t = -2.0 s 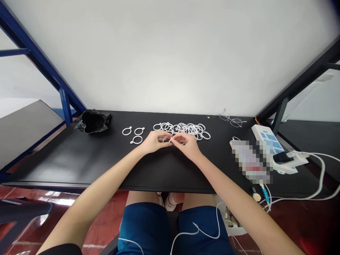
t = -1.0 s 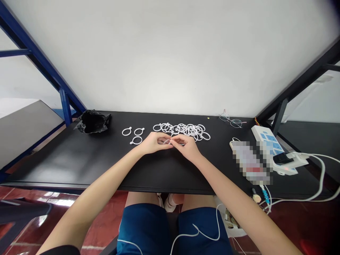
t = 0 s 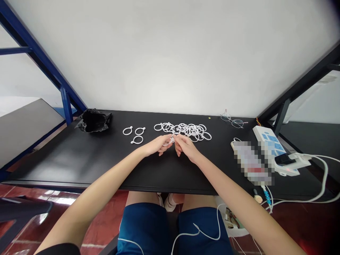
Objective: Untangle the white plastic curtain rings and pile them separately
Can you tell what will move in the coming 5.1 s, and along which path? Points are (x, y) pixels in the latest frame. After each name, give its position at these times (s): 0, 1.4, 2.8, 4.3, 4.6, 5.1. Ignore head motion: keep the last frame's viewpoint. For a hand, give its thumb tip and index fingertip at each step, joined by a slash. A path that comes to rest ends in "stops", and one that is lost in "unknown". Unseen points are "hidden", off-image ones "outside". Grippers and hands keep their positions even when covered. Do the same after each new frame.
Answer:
white plastic curtain ring: (168, 142) (170, 141) (136, 130) (134, 133) stops
left hand: (173, 134)/(167, 147) (172, 136)/(168, 149) (141, 132)/(140, 124) (174, 145)/(176, 134) (174, 144)/(175, 133) (175, 145)/(177, 136)
right hand: (173, 135)/(177, 145) (171, 136)/(173, 147) (178, 133)/(179, 141) (173, 143)/(175, 140) (172, 142)/(175, 138) (173, 139)/(172, 137)

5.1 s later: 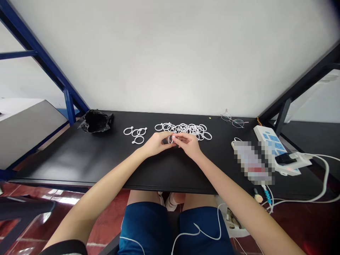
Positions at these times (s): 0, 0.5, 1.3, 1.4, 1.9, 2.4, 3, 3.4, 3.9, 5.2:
white plastic curtain ring: (172, 140) (170, 140) (158, 128) (147, 121) (140, 127) stops
white plastic curtain ring: (159, 127) (159, 127) (159, 127) (159, 127) (159, 127) (159, 127) (157, 129) (163, 132) (172, 135) (170, 140)
left hand: (176, 144)/(178, 136) (175, 145)/(177, 140) (165, 132)/(162, 128) (154, 125)/(151, 119) (142, 125)/(140, 125) (146, 125)/(145, 121) (157, 133)/(162, 133) (161, 136)/(167, 135) (170, 140)/(173, 141) (175, 145)/(177, 139)
right hand: (173, 139)/(172, 137) (174, 140)/(171, 139) (178, 134)/(176, 131) (178, 135)/(176, 132) (177, 136)/(175, 134) (179, 133)/(177, 133) (180, 132)/(178, 133) (179, 132)/(178, 133) (174, 137)/(174, 133) (173, 140)/(174, 140)

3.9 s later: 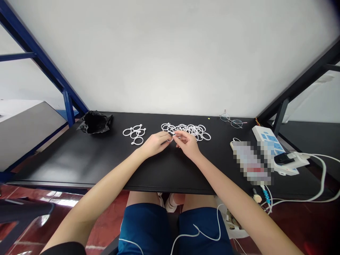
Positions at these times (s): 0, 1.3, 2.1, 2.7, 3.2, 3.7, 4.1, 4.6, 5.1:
white plastic curtain ring: (171, 136) (169, 140) (169, 141) (170, 141) (163, 133) (151, 132) (149, 133) (147, 133) (144, 134)
left hand: (169, 141)/(172, 142) (174, 146)/(176, 140) (174, 146)/(176, 140) (173, 145)/(176, 139) (167, 135)/(168, 130) (155, 132)/(152, 131) (153, 133)/(150, 131) (152, 131)/(151, 130) (168, 141)/(172, 136)
right hand: (173, 138)/(173, 133) (172, 141)/(172, 141) (172, 141)/(172, 142) (172, 141)/(172, 142) (173, 139)/(172, 136) (174, 139)/(172, 137) (174, 139)/(172, 138) (184, 131)/(182, 133) (176, 142)/(175, 141)

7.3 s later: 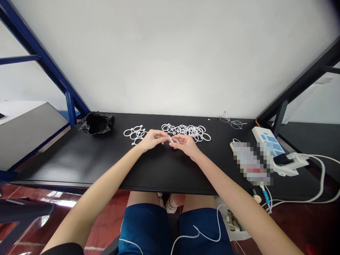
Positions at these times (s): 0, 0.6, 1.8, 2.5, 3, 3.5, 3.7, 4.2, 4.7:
white plastic curtain ring: (174, 140) (173, 139) (145, 126) stops
white plastic curtain ring: hidden hidden hidden hidden (170, 138) (172, 138) (173, 137) (174, 138) (178, 136)
left hand: (170, 139)/(170, 138) (169, 136)/(168, 136) (143, 126)/(143, 127) (170, 141)/(173, 132) (167, 138)/(171, 139) (168, 137)/(173, 137) (168, 138)/(173, 137) (169, 137)/(171, 135) (164, 134)/(164, 135)
right hand: (170, 145)/(171, 139) (170, 144)/(171, 137) (173, 140)/(173, 138) (174, 139)/(173, 137) (178, 136)/(178, 135) (174, 140)/(176, 136) (173, 141)/(176, 137) (175, 141)/(177, 139) (177, 138)/(180, 137)

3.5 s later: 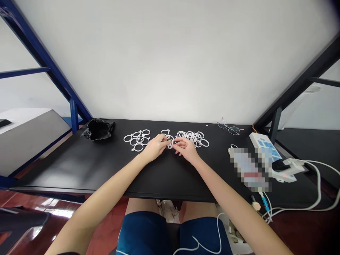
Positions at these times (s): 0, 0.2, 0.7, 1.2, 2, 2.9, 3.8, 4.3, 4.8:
white plastic curtain ring: (169, 140) (170, 140) (167, 137) (164, 136) (165, 136) (169, 145) (168, 144) (168, 144) (152, 132)
left hand: (167, 143)/(172, 143) (167, 143)/(172, 143) (168, 143)/(170, 141) (163, 140)/(164, 141) (167, 142)/(167, 142) (171, 149)/(173, 141) (170, 148)/(173, 141) (169, 148)/(172, 141) (156, 134)/(155, 128)
right hand: (173, 146)/(174, 142) (172, 147)/(175, 143) (174, 147)/(176, 145) (176, 144)/(178, 143) (172, 147)/(172, 141) (172, 145)/(171, 145) (173, 146)/(169, 147) (173, 146)/(169, 147) (172, 146)/(170, 142)

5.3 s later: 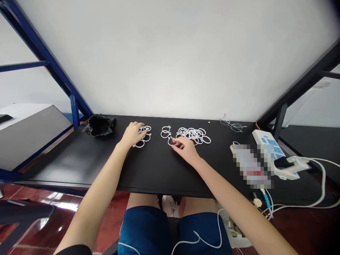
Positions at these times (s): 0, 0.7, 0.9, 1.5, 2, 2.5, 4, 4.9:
white plastic curtain ring: (172, 142) (172, 142) (172, 142) (170, 142) (172, 141) (171, 142) (171, 142) (138, 127)
left hand: (146, 130)/(145, 126) (154, 129)/(154, 129) (166, 138)/(168, 139) (170, 137)/(169, 141) (172, 145)/(172, 145) (172, 148)/(175, 139) (173, 147)/(176, 142) (143, 127)/(139, 126)
right hand: (173, 146)/(171, 142) (173, 146)/(171, 143) (174, 146)/(171, 145) (171, 144)/(171, 139) (173, 141)/(173, 140) (173, 141)/(171, 141) (174, 140)/(174, 141) (177, 140)/(176, 140)

